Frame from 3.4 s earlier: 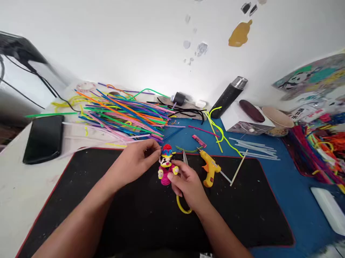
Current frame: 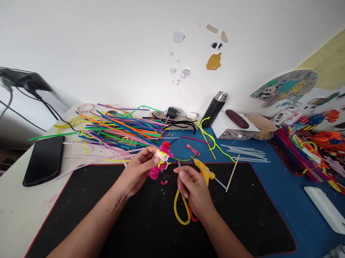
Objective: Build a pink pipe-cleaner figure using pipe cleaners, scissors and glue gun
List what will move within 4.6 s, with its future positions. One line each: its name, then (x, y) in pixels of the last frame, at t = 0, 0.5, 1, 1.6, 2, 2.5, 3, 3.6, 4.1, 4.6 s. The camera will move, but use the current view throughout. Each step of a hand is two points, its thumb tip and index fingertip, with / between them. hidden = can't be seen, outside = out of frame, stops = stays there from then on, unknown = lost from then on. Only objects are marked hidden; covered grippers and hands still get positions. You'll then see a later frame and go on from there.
pink pipe-cleaner figure: (160, 161) (166, 166) (168, 168) (168, 169) (169, 170) (167, 167) (163, 169) (163, 176) (167, 170) (170, 167)
left hand: (161, 157)/(158, 152) (169, 165)/(165, 157) (171, 168)/(166, 160) (172, 170)/(167, 163) (173, 173)/(166, 164) (170, 168)/(166, 159) (162, 164)/(163, 157) (165, 166)/(173, 171) (161, 156)/(176, 161) (171, 169)/(173, 163)
right hand: (180, 169)/(174, 172) (179, 162)/(178, 163) (179, 160)/(179, 166) (178, 161)/(180, 167) (178, 161)/(181, 168) (178, 160)/(179, 166) (183, 159)/(179, 159) (179, 166)/(170, 161) (179, 155)/(176, 158) (175, 151)/(173, 155)

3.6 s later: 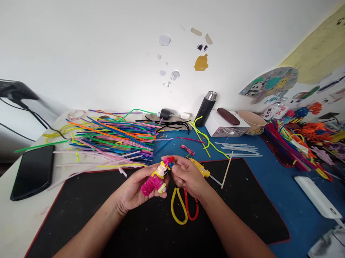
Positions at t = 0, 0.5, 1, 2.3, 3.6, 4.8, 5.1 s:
pink pipe-cleaner figure: (157, 178) (161, 172) (164, 168) (161, 160) (165, 167) stops
left hand: (158, 168)/(167, 172) (154, 158)/(169, 162) (164, 170)/(167, 164) (156, 162)/(163, 158) (171, 175)/(172, 164) (166, 170)/(168, 166) (168, 169)/(169, 166)
right hand: (171, 166)/(164, 162) (171, 156)/(169, 159) (168, 152)/(167, 156) (169, 158)/(164, 157) (170, 156)/(169, 159) stops

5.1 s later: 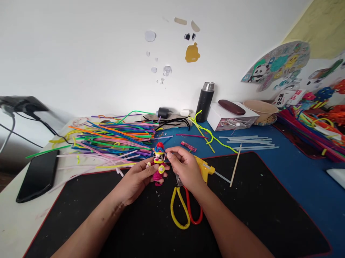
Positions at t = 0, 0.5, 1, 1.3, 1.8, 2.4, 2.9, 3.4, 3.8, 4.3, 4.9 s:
pink pipe-cleaner figure: (159, 163) (159, 163) (158, 163) (156, 160) (147, 154) (144, 153) (139, 152) (146, 157) (157, 168) (154, 175) (148, 185)
small pink pipe-cleaner piece: (158, 184) (158, 184) (158, 184) (158, 184) (158, 184) (158, 184) (158, 184) (160, 184) (170, 185) (168, 182) (160, 173)
left hand: (161, 164)/(165, 162) (163, 166)/(165, 164) (162, 164)/(165, 163) (162, 162)/(162, 160) (155, 156)/(155, 157) (150, 156)/(152, 155) (146, 154)/(148, 155) (153, 159)/(153, 160) (159, 172)/(159, 164) (156, 168)/(152, 156) (160, 176)/(161, 177)
right hand: (167, 152)/(165, 154) (165, 154)/(163, 153) (165, 153)/(163, 152) (165, 153)/(163, 150) (166, 152)/(165, 153) (165, 178)/(161, 180) (163, 183)/(161, 183) (162, 185)/(164, 188) (171, 186)/(174, 188) (169, 183)/(172, 186) (159, 175)/(165, 176)

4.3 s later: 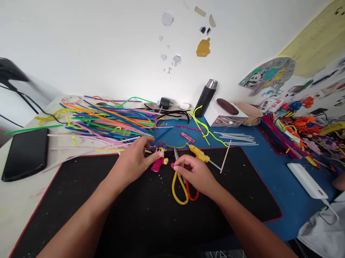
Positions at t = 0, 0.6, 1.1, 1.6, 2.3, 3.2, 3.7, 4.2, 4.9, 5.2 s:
small pink pipe-cleaner piece: (173, 166) (169, 157) (169, 159) (166, 155) (165, 154) (179, 176) (165, 156) (162, 149) (159, 146) (159, 146)
yellow glue gun: (200, 155) (200, 155) (200, 155) (200, 155) (202, 154) (183, 146) (193, 147) (194, 154) (188, 153) (187, 153)
left hand: (162, 153)/(156, 143) (170, 159)/(168, 161) (172, 158)/(168, 161) (167, 152)/(162, 155) (167, 152)/(162, 154) (183, 175)/(177, 177) (168, 153)/(163, 156) (164, 149)/(159, 147) (158, 146)/(155, 145) (158, 146)/(155, 145)
right hand: (174, 167)/(175, 169) (168, 158)/(172, 160) (168, 161)/(170, 162) (207, 163)/(209, 168) (201, 160)/(207, 164) (175, 157)/(175, 157) (186, 156)/(183, 153) (190, 160)/(181, 163) (184, 157)/(186, 173) (181, 157)/(189, 177)

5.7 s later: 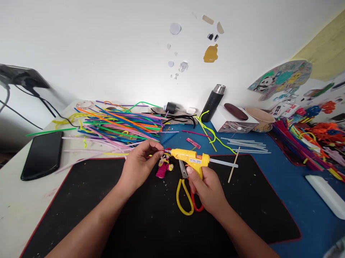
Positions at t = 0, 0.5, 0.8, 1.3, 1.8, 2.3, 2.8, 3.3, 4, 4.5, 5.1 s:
yellow glue gun: (192, 161) (193, 160) (193, 160) (193, 160) (193, 160) (194, 159) (194, 160) (194, 160) (194, 160) (213, 160) (209, 169)
right hand: (186, 166)/(195, 186) (187, 166)/(194, 186) (186, 165)/(195, 186) (186, 165)/(195, 185) (187, 165)/(195, 185) (187, 165)/(196, 183) (188, 165)/(196, 183) (188, 166)/(196, 183) (188, 167)/(188, 180) (210, 162)/(201, 169) (201, 171)/(211, 189)

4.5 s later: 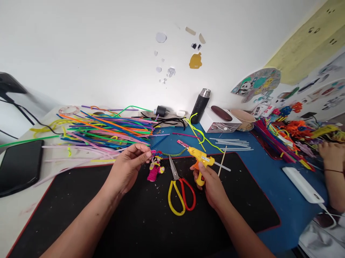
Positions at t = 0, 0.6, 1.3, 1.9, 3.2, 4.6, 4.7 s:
pink pipe-cleaner figure: (155, 170) (155, 170) (155, 170) (155, 170) (154, 167) (157, 153) (159, 154)
small pink pipe-cleaner piece: (153, 153) (152, 152) (157, 157) (157, 155) (169, 158) (178, 150) (176, 150)
yellow glue gun: (202, 160) (199, 168) (196, 168) stops
left hand: (153, 152)/(147, 152) (153, 152)/(148, 152) (157, 157)/(153, 156) (159, 157)/(153, 155) (158, 173)/(148, 174) (160, 160)/(159, 158) (161, 161)/(159, 160)
right hand: (198, 161)/(192, 169) (191, 172)/(202, 187) (157, 162)/(158, 164) (159, 158)/(161, 162) (171, 159)/(173, 165) (180, 151)/(182, 158) (178, 151)/(181, 157)

